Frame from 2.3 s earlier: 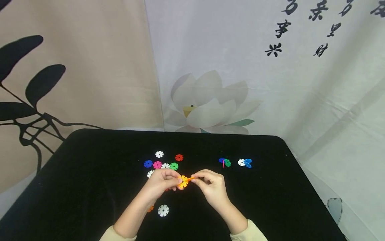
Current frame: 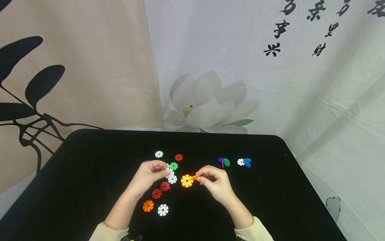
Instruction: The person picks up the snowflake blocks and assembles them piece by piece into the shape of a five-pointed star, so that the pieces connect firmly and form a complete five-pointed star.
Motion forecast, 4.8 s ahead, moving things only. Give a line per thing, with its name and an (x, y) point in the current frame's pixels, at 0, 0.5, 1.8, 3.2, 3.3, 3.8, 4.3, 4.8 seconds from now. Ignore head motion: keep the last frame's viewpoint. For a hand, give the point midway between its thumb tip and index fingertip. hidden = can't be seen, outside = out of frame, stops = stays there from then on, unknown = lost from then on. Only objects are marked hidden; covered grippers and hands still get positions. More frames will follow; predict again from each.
yellow snowflake block: (186, 181) (185, 189) (192, 182) (188, 182) (188, 182) (190, 181) (217, 160) (252, 156)
orange snowflake block: (196, 177) (193, 182) (190, 176) (186, 174) (185, 173) (186, 172) (214, 152) (251, 149)
white snowflake block: (170, 173) (179, 179) (185, 180) (182, 178) (182, 178) (184, 177) (210, 155) (247, 150)
left hand: (166, 170) (175, 175) (181, 177) (179, 174) (180, 175) (180, 174) (163, 162) (140, 161)
right hand: (193, 176) (191, 181) (190, 179) (187, 181) (187, 181) (187, 180) (212, 160) (247, 154)

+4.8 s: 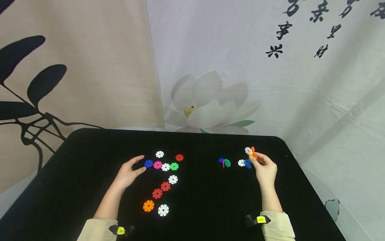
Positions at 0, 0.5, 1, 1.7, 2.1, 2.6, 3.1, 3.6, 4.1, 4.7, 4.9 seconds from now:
yellow snowflake block: (253, 157) (261, 164) (259, 168) (262, 169) stops
orange snowflake block: (253, 150) (261, 160) (261, 162) stops
white snowflake block: (248, 151) (256, 160) (256, 162) stops
blue snowflake block: (149, 164) (149, 164) (148, 165) (146, 167) (145, 166) (157, 165) (171, 169) (177, 173) (187, 182) (189, 185) (190, 185)
white snowflake block: (163, 210) (163, 210) (163, 210) (163, 210) (163, 210) (164, 213) (168, 209) (189, 181) (196, 179) stops
left hand: (141, 161) (144, 163) (145, 163) (143, 165) (140, 164) (151, 162) (164, 167) (170, 169) (180, 177) (184, 180) (185, 180)
right hand: (248, 155) (256, 163) (260, 158) (189, 174) (166, 203) (161, 211) (167, 207) (188, 181) (195, 178) (194, 181) (194, 181)

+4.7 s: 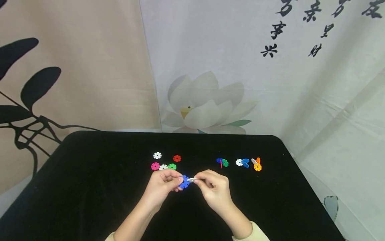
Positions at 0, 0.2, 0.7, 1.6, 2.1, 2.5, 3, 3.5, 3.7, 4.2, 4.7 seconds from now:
blue snowflake block: (184, 181) (185, 182) (186, 180) (198, 173) (201, 175) (200, 176) (197, 176) (191, 182) (189, 183) (186, 186) (188, 188)
white snowflake block: (191, 179) (191, 180) (193, 175) (204, 167) (206, 167) (204, 168) (202, 169) (197, 175) (195, 176) (193, 179) (193, 181)
red snowflake block: (163, 187) (163, 187) (163, 187) (163, 187) (164, 188) (163, 187) (168, 180) (177, 174) (180, 175) (184, 177) (186, 179)
left hand: (180, 179) (182, 179) (182, 177) (160, 175) (160, 185) (160, 186) (164, 180) (172, 174) (176, 175) (181, 179) (183, 182)
right hand: (190, 179) (190, 179) (193, 174) (204, 168) (204, 164) (204, 165) (201, 167) (196, 172) (193, 173) (191, 176) (190, 176)

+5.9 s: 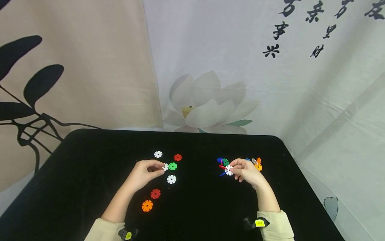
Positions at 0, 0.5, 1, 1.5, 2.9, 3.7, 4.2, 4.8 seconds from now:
blue snowflake block: (223, 174) (230, 178) (232, 175) stops
white snowflake block: (229, 170) (235, 174) stops
red snowflake block: (223, 167) (229, 172) stops
coral red snowflake block: (155, 193) (155, 193) (155, 193) (156, 193) (158, 173) (180, 176) (185, 182) (188, 182)
red snowflake block: (177, 157) (177, 157) (177, 157) (177, 157) (179, 157) (193, 177) (193, 181) (194, 180)
left hand: (160, 169) (160, 178) (156, 190) (154, 192) (156, 172) (178, 173) (183, 179) (185, 179)
right hand: (226, 169) (232, 172) (232, 168) (198, 169) (179, 158) (192, 177) (192, 181) (192, 181)

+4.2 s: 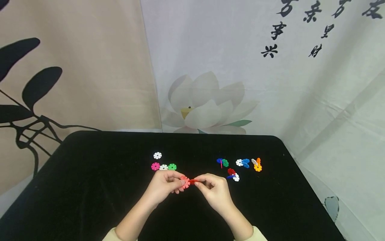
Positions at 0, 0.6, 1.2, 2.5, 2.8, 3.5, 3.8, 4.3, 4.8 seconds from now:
coral red snowflake block: (185, 183) (187, 183) (187, 181) (194, 182) (194, 183) (195, 184) (195, 184) (193, 183) (191, 187)
red snowflake block: (192, 181) (193, 181) (196, 180) (199, 175) (199, 176) (199, 176) (199, 177) (198, 178) (196, 180)
pink snowflake block: (155, 167) (155, 167) (155, 167) (155, 167) (155, 166) (158, 165) (169, 168) (182, 179) (186, 182)
left hand: (182, 180) (184, 180) (184, 178) (152, 164) (152, 165) (153, 165) (164, 167) (178, 177) (183, 180)
right hand: (191, 182) (191, 182) (192, 181) (199, 177) (199, 177) (199, 177) (198, 176) (197, 178) (195, 181)

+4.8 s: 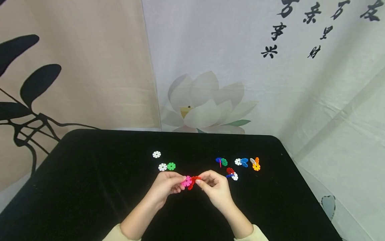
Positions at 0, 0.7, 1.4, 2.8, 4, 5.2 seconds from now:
pink snowflake block: (186, 181) (187, 181) (192, 180) stops
white snowflake block: (162, 167) (162, 167) hidden (161, 168) (182, 170) (185, 172)
left hand: (183, 179) (183, 180) (167, 169) (158, 168) (177, 170) (184, 174)

